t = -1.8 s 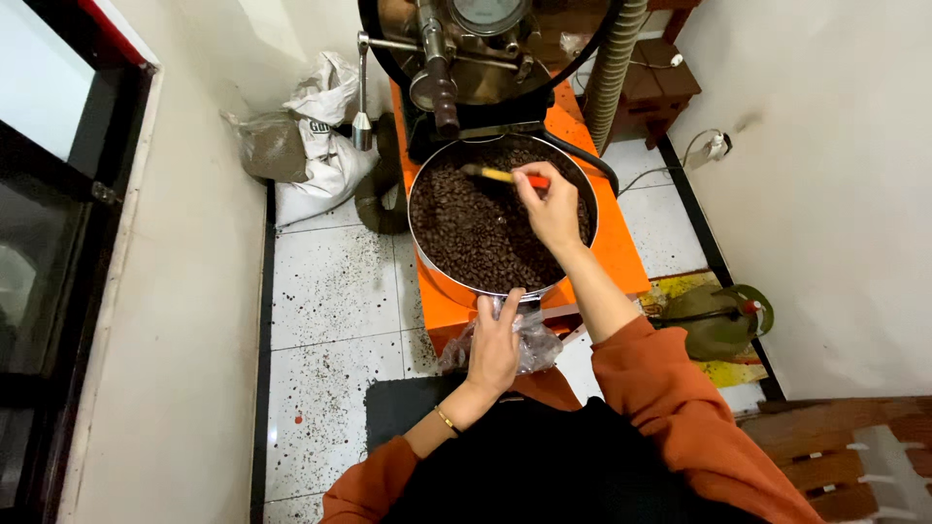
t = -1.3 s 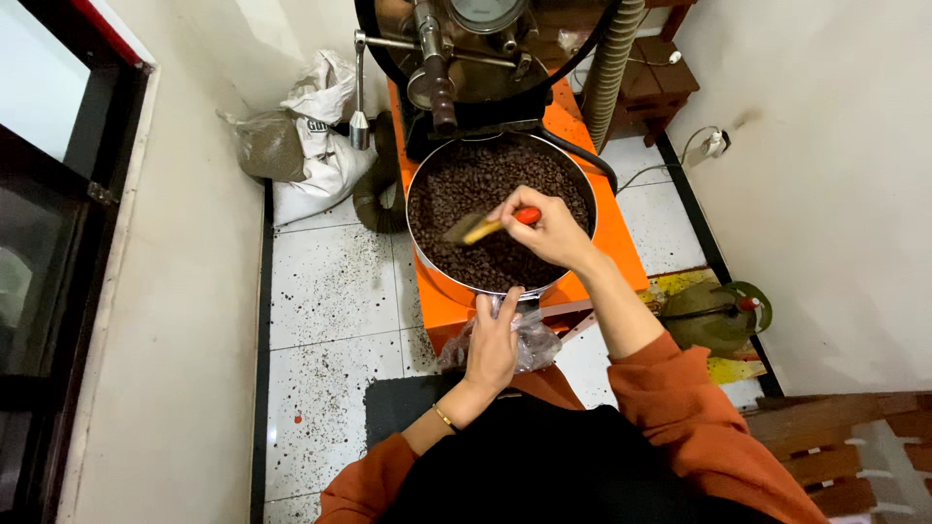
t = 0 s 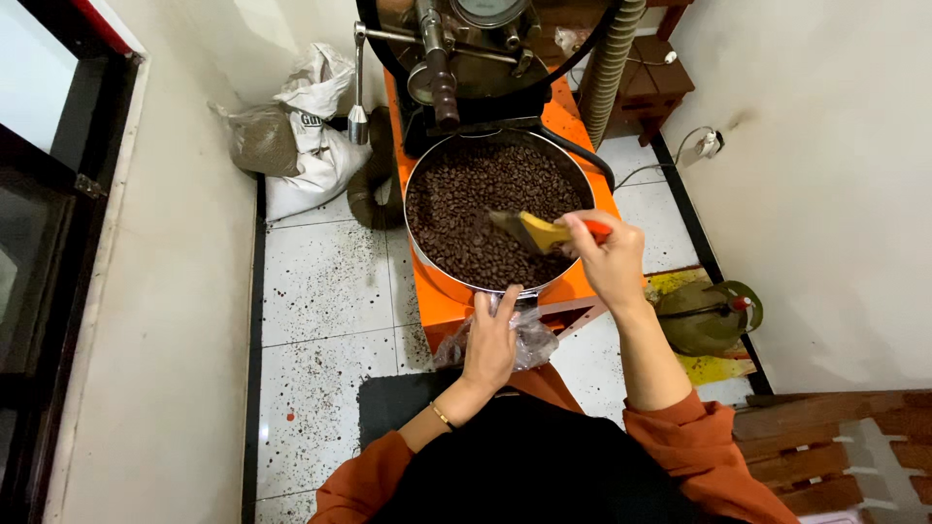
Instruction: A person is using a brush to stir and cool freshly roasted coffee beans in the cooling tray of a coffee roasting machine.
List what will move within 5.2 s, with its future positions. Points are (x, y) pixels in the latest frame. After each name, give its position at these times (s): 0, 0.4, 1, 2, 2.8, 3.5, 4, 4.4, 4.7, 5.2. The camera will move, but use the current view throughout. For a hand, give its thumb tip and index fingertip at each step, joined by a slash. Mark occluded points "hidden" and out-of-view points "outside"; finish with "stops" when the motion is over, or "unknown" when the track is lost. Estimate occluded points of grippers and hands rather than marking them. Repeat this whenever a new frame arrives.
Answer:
yellow paintbrush with red handle tip: (542, 230) (517, 172) (466, 216) (539, 193) (529, 227) (553, 200) (504, 177) (491, 231) (544, 196) (542, 238)
right hand: (566, 218)/(561, 223) (534, 180)/(531, 175) (473, 215)/(473, 197) (539, 200)/(547, 190) (574, 210)/(565, 210) (582, 187)/(579, 189) (519, 177)/(521, 174) (512, 227)/(513, 222) (559, 204)/(560, 200) (551, 234)/(551, 237)

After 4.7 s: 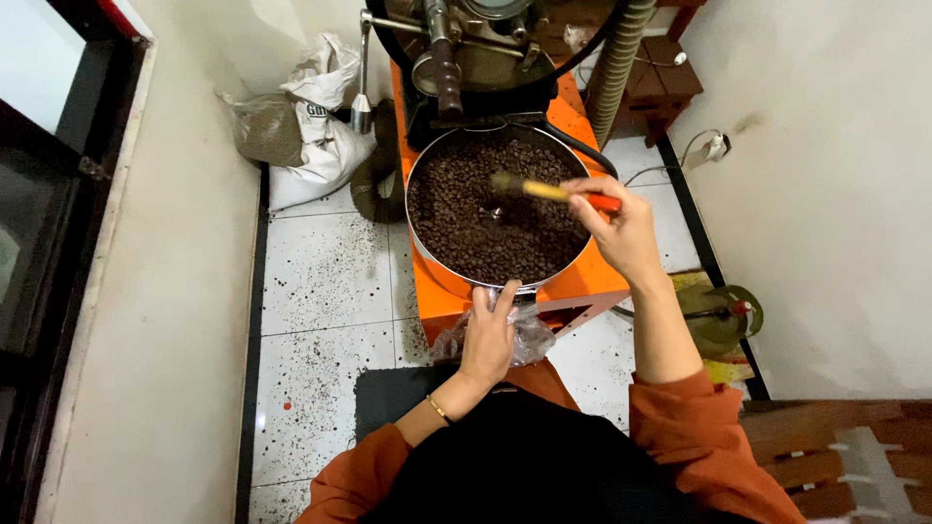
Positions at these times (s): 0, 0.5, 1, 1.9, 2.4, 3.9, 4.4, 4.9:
yellow paintbrush with red handle tip: (548, 191) (544, 233) (499, 222) (562, 179) (480, 203) (550, 214) (509, 173) (493, 225)
right hand: (562, 199)/(563, 195) (554, 229)/(554, 232) (532, 215)/(529, 214) (566, 182)/(564, 179) (492, 213)/(489, 202) (571, 232)/(565, 219) (521, 178)/(520, 171) (517, 226)/(516, 217)

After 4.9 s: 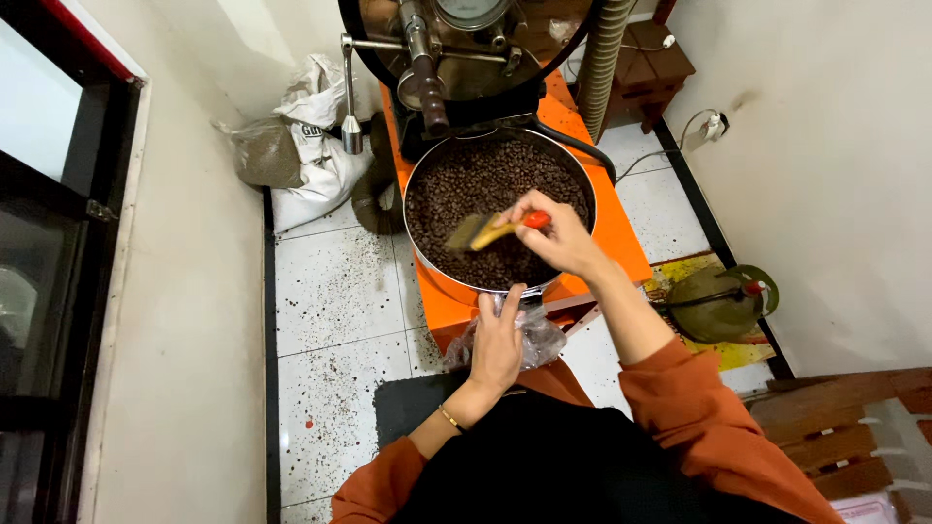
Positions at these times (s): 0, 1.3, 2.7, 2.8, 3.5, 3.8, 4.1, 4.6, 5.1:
yellow paintbrush with red handle tip: (491, 231) (534, 217) (551, 184) (551, 190) (536, 241) (498, 235) (498, 211) (564, 183) (525, 235)
right hand: (515, 230)/(513, 221) (563, 221)/(556, 213) (567, 191)/(569, 178) (557, 203)/(562, 193) (570, 226)/(561, 228) (535, 225)/(534, 223) (521, 206)/(520, 201) (586, 192)/(582, 186) (535, 255)/(532, 249)

